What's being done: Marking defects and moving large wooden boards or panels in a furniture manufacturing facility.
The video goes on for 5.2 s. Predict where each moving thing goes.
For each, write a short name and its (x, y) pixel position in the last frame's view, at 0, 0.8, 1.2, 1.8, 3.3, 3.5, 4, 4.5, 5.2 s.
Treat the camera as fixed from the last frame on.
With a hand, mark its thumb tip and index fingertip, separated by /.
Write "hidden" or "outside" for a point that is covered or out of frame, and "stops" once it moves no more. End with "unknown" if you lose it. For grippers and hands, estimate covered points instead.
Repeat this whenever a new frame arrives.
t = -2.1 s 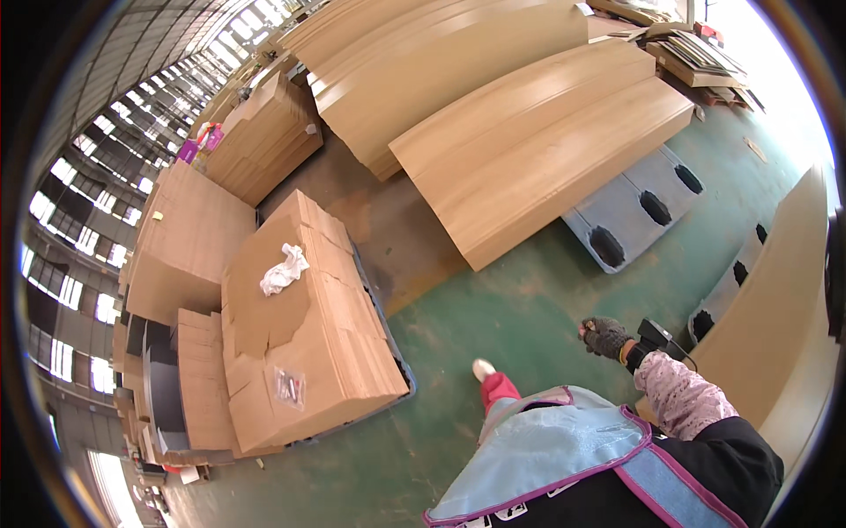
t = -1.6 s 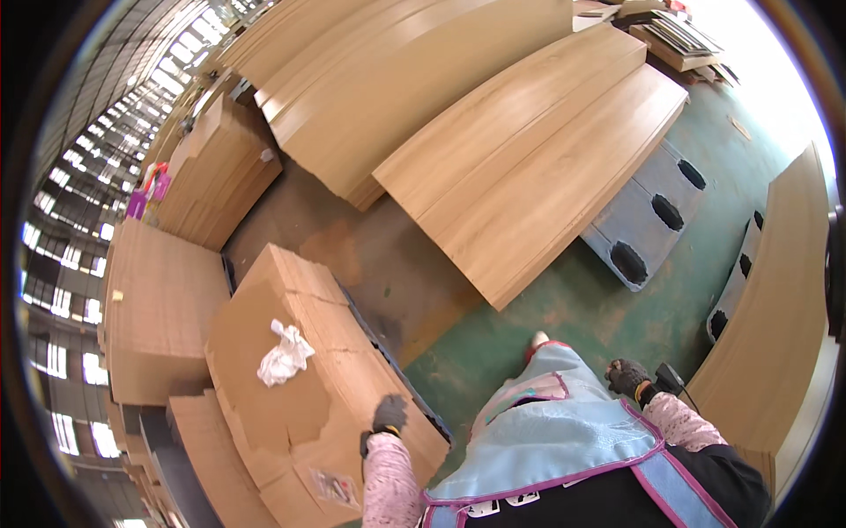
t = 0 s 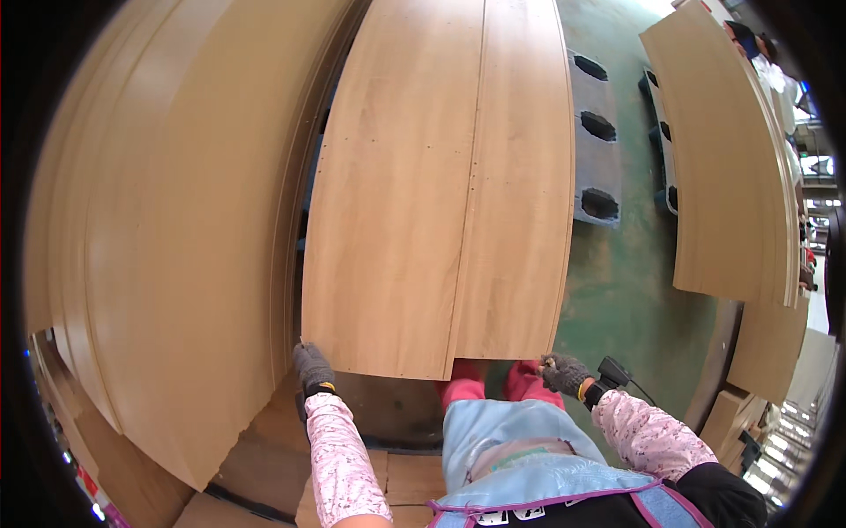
long light-oak wooden panel: (400, 132) (449, 102) (449, 109) (449, 109) (461, 86) (454, 87) (444, 69) (543, 94) (542, 189)
small thin scraper blade: hidden hidden hidden hidden hidden hidden (293, 355) (344, 377) (392, 395)
small tan marking crayon: (550, 362) (546, 251) (523, 209) (521, 199) hidden hidden hidden hidden hidden
left hand: (320, 333)/(318, 336) (375, 331)/(365, 331) (415, 275)/(411, 271) (418, 277)/(417, 271) (337, 339)/(334, 330) (322, 347)/(314, 334) (306, 362)/(293, 352) (431, 412)/(422, 392) (403, 388)/(407, 389)
right hand: (548, 367)/(548, 370) (535, 253)/(536, 248) (520, 212)/(525, 194) (519, 204)/(521, 183) (495, 358)/(502, 358) (488, 358)/(491, 360) (428, 361)/(434, 356) (474, 375)/(453, 367) (572, 339)/(569, 345)

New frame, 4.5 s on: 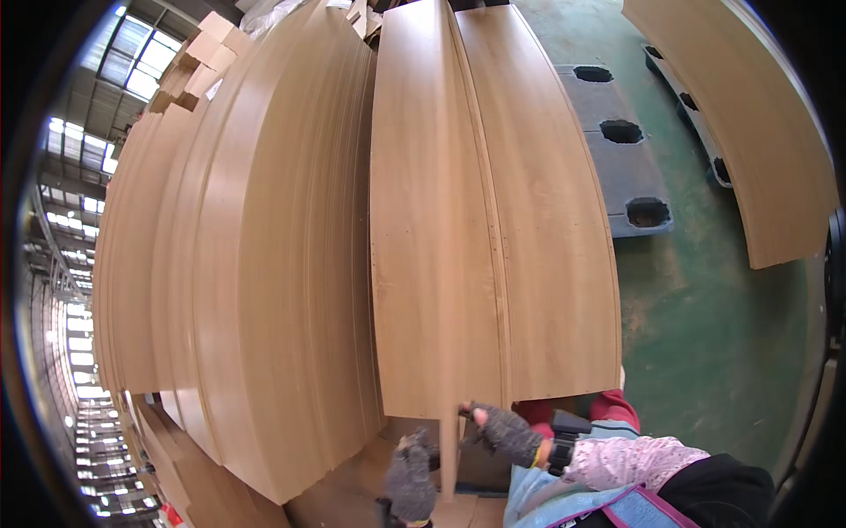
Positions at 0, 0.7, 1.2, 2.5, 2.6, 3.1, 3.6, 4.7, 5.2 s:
long light-oak wooden panel: (449, 165) (525, 235) (530, 267) (656, 107) (716, 106) hidden hidden hidden hidden
small thin scraper blade: (387, 433) (443, 448) (476, 432) hidden hidden hidden hidden hidden hidden
left hand: (423, 451)/(421, 435) (452, 441)/(457, 443) (463, 416)/(471, 410) (495, 415)/(515, 393) (576, 378)/(584, 354) (781, 266)/(772, 260) (816, 218)/(808, 219) unknown
right hand: (474, 420)/(465, 415) (608, 368)/(611, 375) (612, 363)/(608, 378) (687, 350)/(684, 339) (728, 335)/(723, 324) (823, 252)/(817, 251) unknown

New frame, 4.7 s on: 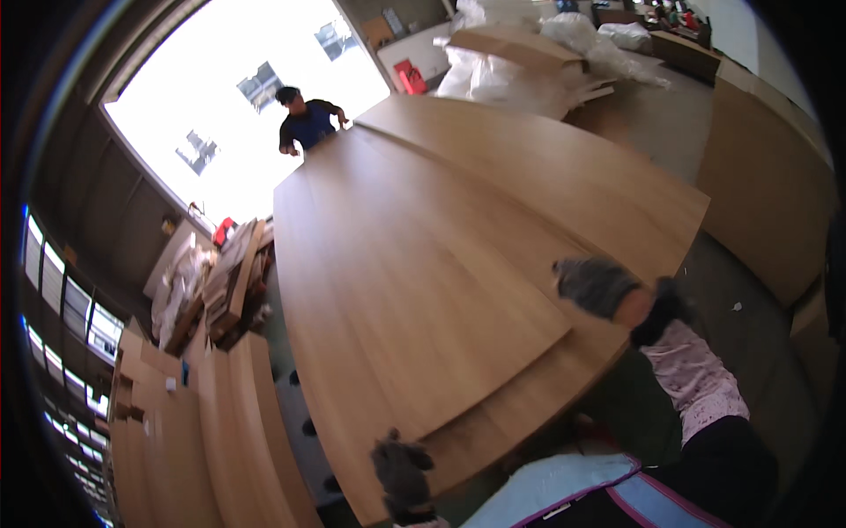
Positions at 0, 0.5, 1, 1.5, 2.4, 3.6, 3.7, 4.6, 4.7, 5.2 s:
long light-oak wooden panel: (383, 251) (405, 251) (436, 253) (465, 248) (485, 227) (532, 217) stops
small tan marking crayon: hidden (676, 246) (668, 257) (663, 261) hidden (650, 343) (651, 344) (651, 347) (651, 348) hidden
left hand: (381, 442)/(388, 434) (377, 397)/(367, 405) (415, 408)/(397, 411) (446, 419)/(428, 416) (449, 428)/(439, 429) (619, 331)/(625, 312) (620, 328)/(624, 310) (612, 335)/(617, 323) (613, 337)/(616, 324) (615, 333)/(620, 318)
right hand: (561, 282)/(565, 273) (665, 253)/(660, 248) (657, 264)/(652, 259) (655, 268)/(647, 263) (627, 333)/(621, 307) (648, 350)/(642, 343) (648, 351)/(643, 344) (646, 353)/(643, 347) stops

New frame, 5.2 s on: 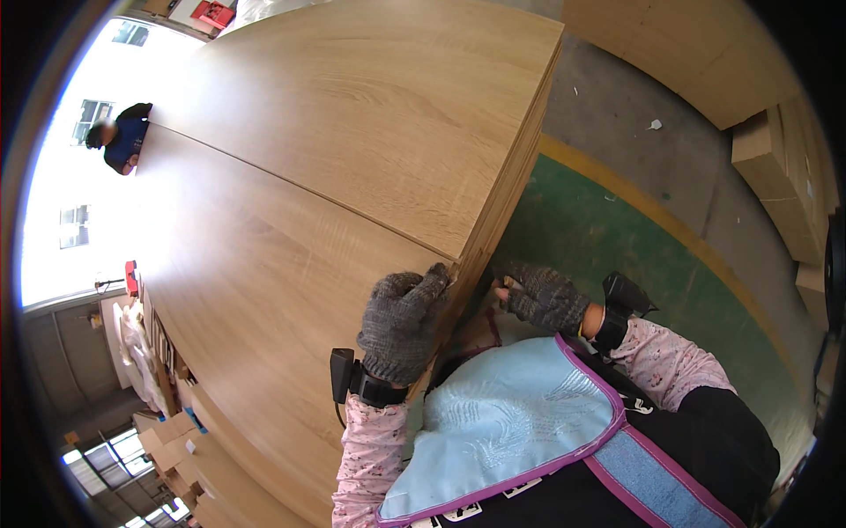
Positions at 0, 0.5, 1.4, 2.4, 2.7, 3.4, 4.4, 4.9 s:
small thin scraper blade: (452, 272) (447, 267) hidden (437, 394) (433, 496) outside outside outside
small tan marking crayon: hidden hidden hidden hidden hidden (379, 514) outside outside
left hand: (436, 295)/(435, 275) (429, 293)/(432, 275) (402, 298)/(409, 276) (442, 410)/(428, 396) (443, 502)/(433, 500) outside outside outside
right hand: (500, 296)/(500, 280) (499, 297)/(497, 280) (498, 302)/(493, 275) (541, 220)/(520, 193) (460, 402)/(448, 401) (387, 520)/(383, 516) outside outside

